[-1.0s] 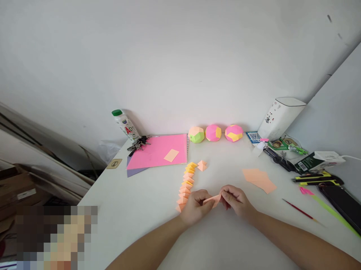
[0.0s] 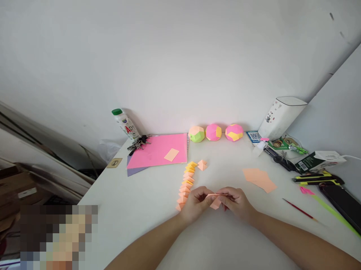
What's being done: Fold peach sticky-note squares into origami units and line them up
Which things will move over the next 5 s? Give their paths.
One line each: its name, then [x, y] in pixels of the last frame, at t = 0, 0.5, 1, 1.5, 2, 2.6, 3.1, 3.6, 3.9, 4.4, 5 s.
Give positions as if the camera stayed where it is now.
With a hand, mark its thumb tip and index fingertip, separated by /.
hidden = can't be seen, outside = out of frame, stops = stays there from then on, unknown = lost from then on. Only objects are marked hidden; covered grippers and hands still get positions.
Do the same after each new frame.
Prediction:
left hand: [215, 196]/[214, 200] [215, 195]/[212, 202] [214, 195]/[214, 204] [213, 195]/[212, 203] [209, 196]/[206, 200] [213, 201]/[209, 202] [214, 201]/[211, 203] [215, 202]/[212, 204] [215, 199]/[210, 202] [213, 193]/[209, 198] [211, 189]/[211, 193]
right hand: [219, 196]/[216, 198] [218, 196]/[216, 199] [218, 196]/[215, 199] [218, 197]/[216, 201] [217, 197]/[217, 202] [219, 200]/[219, 205] [218, 201]/[218, 201] [223, 202]/[224, 204] [223, 199]/[225, 200] [222, 189]/[226, 195] [222, 188]/[225, 193]

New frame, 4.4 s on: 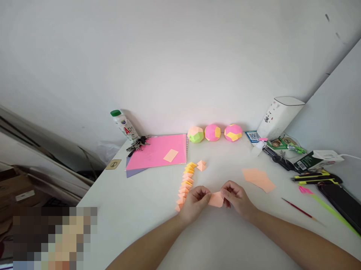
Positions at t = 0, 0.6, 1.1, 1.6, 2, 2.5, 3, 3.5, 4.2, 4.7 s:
peach sticky-note origami piece: [217, 200] [216, 199] [217, 199] [214, 198] [215, 199] [218, 202] [213, 193] stops
left hand: [213, 193]/[209, 199] [210, 190]/[211, 194] [215, 197]/[213, 200] [209, 190]/[212, 193] [211, 191]/[212, 189] [217, 201]/[214, 189] [212, 193]/[208, 196] [213, 193]/[206, 196] [211, 200]/[216, 190] [214, 197]/[217, 191]
right hand: [221, 189]/[225, 195] [221, 189]/[224, 193] [220, 191]/[222, 193] [217, 196]/[218, 196] [217, 199]/[214, 190] [218, 194]/[228, 203] [217, 195]/[222, 201] [217, 200]/[225, 202] [217, 199]/[222, 203] [217, 197]/[221, 200]

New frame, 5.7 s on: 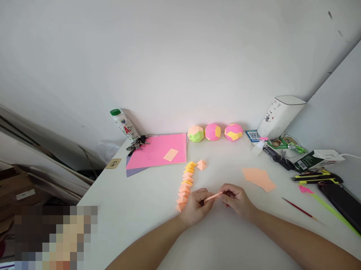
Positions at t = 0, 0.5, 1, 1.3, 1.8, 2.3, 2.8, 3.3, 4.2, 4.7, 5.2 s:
left hand: [213, 198]/[217, 204] [213, 199]/[215, 206] [212, 199]/[214, 206] [212, 199]/[212, 206] [215, 197]/[216, 200] [215, 196]/[214, 200] [215, 196]/[212, 202] [212, 194]/[208, 200] [209, 197]/[206, 199] [214, 200]/[210, 203] [212, 200]/[207, 202]
right hand: [219, 195]/[221, 198] [219, 195]/[222, 197] [220, 194]/[222, 199] [223, 188]/[223, 196] [219, 193]/[221, 198] [218, 196]/[215, 198] [218, 196]/[214, 199] [218, 196]/[215, 198] [218, 197]/[217, 201] [217, 200]/[219, 205] [222, 201]/[224, 203]

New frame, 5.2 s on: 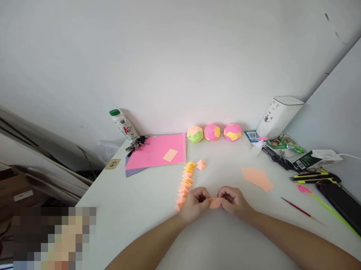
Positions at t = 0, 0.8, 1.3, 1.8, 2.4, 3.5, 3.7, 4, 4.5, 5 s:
peach sticky-note origami piece: [215, 202] [212, 199] [213, 197] [213, 195] [213, 196] [215, 200] [212, 202] [211, 202] [214, 203] [213, 199]
left hand: [211, 200]/[207, 202] [209, 195]/[204, 197] [207, 195]/[202, 197] [209, 191]/[204, 192] [210, 189]/[205, 193] [217, 198]/[212, 201] [215, 199]/[208, 202] [212, 196]/[203, 200] [214, 198]/[206, 198] [214, 199]/[216, 188]
right hand: [221, 201]/[224, 203] [219, 192]/[223, 197] [222, 188]/[223, 195] [222, 187]/[224, 193] [218, 191]/[221, 189] [217, 195]/[218, 192] [214, 198]/[218, 201] [215, 200]/[220, 202] [217, 199]/[225, 203] [216, 198]/[222, 203]

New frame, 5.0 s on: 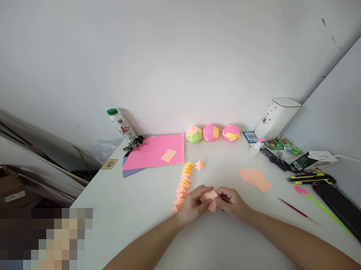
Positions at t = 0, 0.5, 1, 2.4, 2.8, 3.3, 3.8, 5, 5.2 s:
left hand: [212, 200]/[215, 189] [213, 200]/[215, 191] [213, 199]/[217, 200] [214, 199]/[217, 195] [212, 196]/[215, 195] [213, 197]/[216, 191] [212, 196]/[213, 190] [213, 195]/[211, 194] [213, 194]/[211, 195]
right hand: [214, 199]/[220, 204] [216, 197]/[217, 202] [216, 197]/[217, 199] [218, 194]/[217, 199] [218, 191]/[216, 195] [215, 196]/[212, 195] [214, 198]/[208, 194] [214, 196]/[210, 200] [214, 197]/[209, 198]

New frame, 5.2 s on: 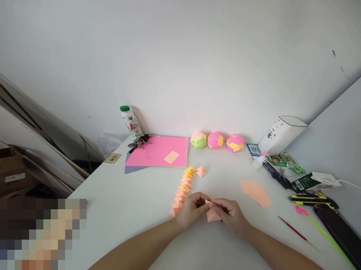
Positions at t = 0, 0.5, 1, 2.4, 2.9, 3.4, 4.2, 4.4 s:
left hand: [213, 203]/[210, 203] [213, 202]/[208, 205] [211, 201]/[206, 205] [208, 206]/[206, 208] [207, 203]/[203, 205] [211, 207]/[207, 204] [209, 210]/[206, 210] [209, 206]/[204, 207]
right hand: [214, 206]/[208, 206] [214, 206]/[211, 211] [214, 206]/[215, 214] [213, 208]/[214, 215] [213, 206]/[214, 213] [213, 207]/[215, 215] [218, 214]/[222, 216] [219, 213]/[223, 214]

